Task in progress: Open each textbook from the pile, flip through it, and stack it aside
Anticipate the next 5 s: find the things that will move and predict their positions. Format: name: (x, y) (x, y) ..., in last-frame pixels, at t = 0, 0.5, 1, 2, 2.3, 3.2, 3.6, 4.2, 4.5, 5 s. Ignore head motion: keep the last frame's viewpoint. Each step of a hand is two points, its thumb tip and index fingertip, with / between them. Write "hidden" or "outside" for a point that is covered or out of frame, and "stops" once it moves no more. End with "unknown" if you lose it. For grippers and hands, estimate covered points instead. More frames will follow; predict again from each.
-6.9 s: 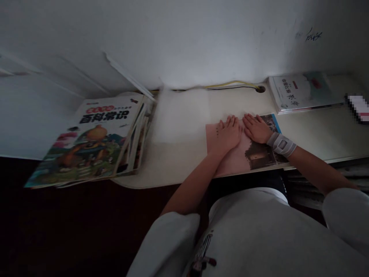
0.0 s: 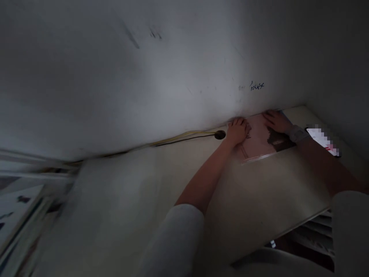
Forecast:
pink textbook: (264, 137) (262, 137) (254, 167) stops
white textbook with cartoon bear cover: (13, 223) (13, 223) (13, 223) (13, 223) (13, 223) (43, 218) outside (133, 187) (185, 178) (218, 183)
clear plastic book cover: hidden hidden (195, 205) (192, 212) (188, 222) (194, 228) stops
left hand: (250, 127)/(250, 122) (232, 132)/(233, 128) (157, 233)/(162, 211) outside/(201, 266) outside/(175, 261) outside unknown
right hand: (265, 122)/(262, 115) (270, 115)/(270, 112) (245, 173)/(240, 158) (233, 233)/(225, 213) (234, 232)/(228, 209) (244, 231)/(236, 206) (235, 240)/(226, 217) outside/(138, 264) outside/(155, 237) (191, 259)/(200, 213)

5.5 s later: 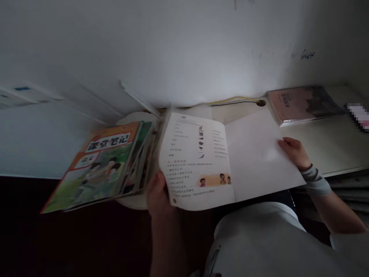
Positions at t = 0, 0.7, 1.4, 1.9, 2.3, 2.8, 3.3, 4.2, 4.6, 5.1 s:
white textbook with cartoon bear cover: (226, 160) (217, 161) (211, 157) (217, 157) (218, 156) (218, 154) (223, 157) (225, 155) stops
clear plastic book cover: (239, 161) (239, 161) (239, 161) (263, 147) (263, 146) (263, 144) (264, 146) (265, 147) (267, 145) (269, 147)
left hand: (165, 172)/(170, 168) (248, 194)/(252, 180) (235, 174)/(242, 170) (247, 174)/(254, 169) (249, 174)/(257, 168) (250, 171)/(255, 164) (250, 179)/(259, 172) (235, 150)/(227, 135) (250, 152)/(241, 135) (250, 150)/(240, 135)
right hand: (277, 142)/(278, 147) (254, 144)/(251, 137) (268, 161)/(269, 148) (270, 160)/(270, 148) (268, 161)/(268, 148) (274, 160)/(271, 145) (271, 158)/(272, 144) (270, 144)/(273, 132) (272, 147)/(273, 133) (254, 161)/(254, 140)

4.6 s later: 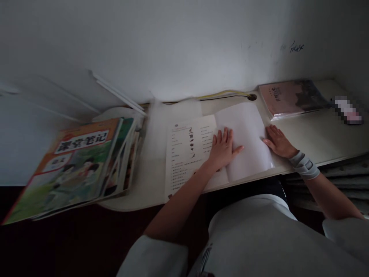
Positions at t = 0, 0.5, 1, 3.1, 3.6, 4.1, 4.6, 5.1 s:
left hand: (242, 147)/(232, 130) (241, 145)/(231, 131) (238, 142)/(229, 129) (169, 171)/(167, 165) (157, 168)/(160, 174) (181, 164)/(174, 148) (237, 138)/(228, 121) (230, 146)/(229, 127)
right hand: (262, 141)/(264, 128) (245, 156)/(245, 135) (234, 161)/(236, 140) (225, 172)/(222, 151) (227, 155)/(223, 148) (217, 161)/(213, 148) (254, 136)/(256, 123) (256, 143)/(258, 127)

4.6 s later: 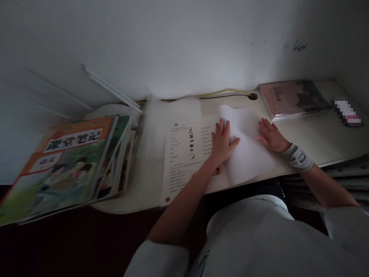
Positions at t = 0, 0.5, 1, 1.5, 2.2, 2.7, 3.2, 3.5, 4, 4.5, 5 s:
clear plastic book cover: (259, 144) (260, 144) (259, 144) (262, 143) (263, 143) (261, 141) (262, 143) (263, 145) (265, 144) (266, 143) (264, 136)
left hand: (237, 138)/(229, 120) (230, 146)/(229, 127) (238, 141)/(233, 124) (244, 142)/(234, 125) (239, 137)/(231, 125) (239, 136)/(231, 124) (244, 142)/(237, 128) (244, 140)/(235, 127) (240, 137)/(231, 123) (242, 138)/(234, 125) (224, 123)/(219, 114)
right hand: (255, 137)/(257, 123) (256, 143)/(258, 127) (256, 142)/(258, 126) (261, 135)/(262, 123) (270, 144)/(268, 134) (246, 176)/(237, 166) (251, 180)/(246, 164) (248, 148)/(248, 130) (254, 129)/(256, 120) (261, 122)/(261, 118) (274, 113)/(265, 115)

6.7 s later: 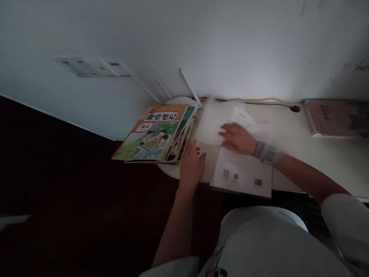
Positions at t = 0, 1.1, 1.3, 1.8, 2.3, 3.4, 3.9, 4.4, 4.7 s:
white textbook with cartoon bear cover: (243, 156) (268, 112) (271, 128) (277, 129) (270, 154) (268, 154) (269, 156) (318, 149) (309, 149)
clear plastic book cover: (239, 154) (277, 113) (276, 127) (280, 126) (270, 154) (266, 154) (267, 156) (284, 144) (296, 149)
left hand: (206, 153)/(201, 141) (230, 128)/(230, 120) unknown
right hand: (225, 143)/(224, 136) (304, 134)/(301, 125) (322, 132)/(309, 125) (331, 114)/(310, 120) (290, 131)/(290, 126) (241, 160)/(237, 159) (245, 156)/(247, 158) (336, 154)/(322, 158) (315, 149)/(304, 151)

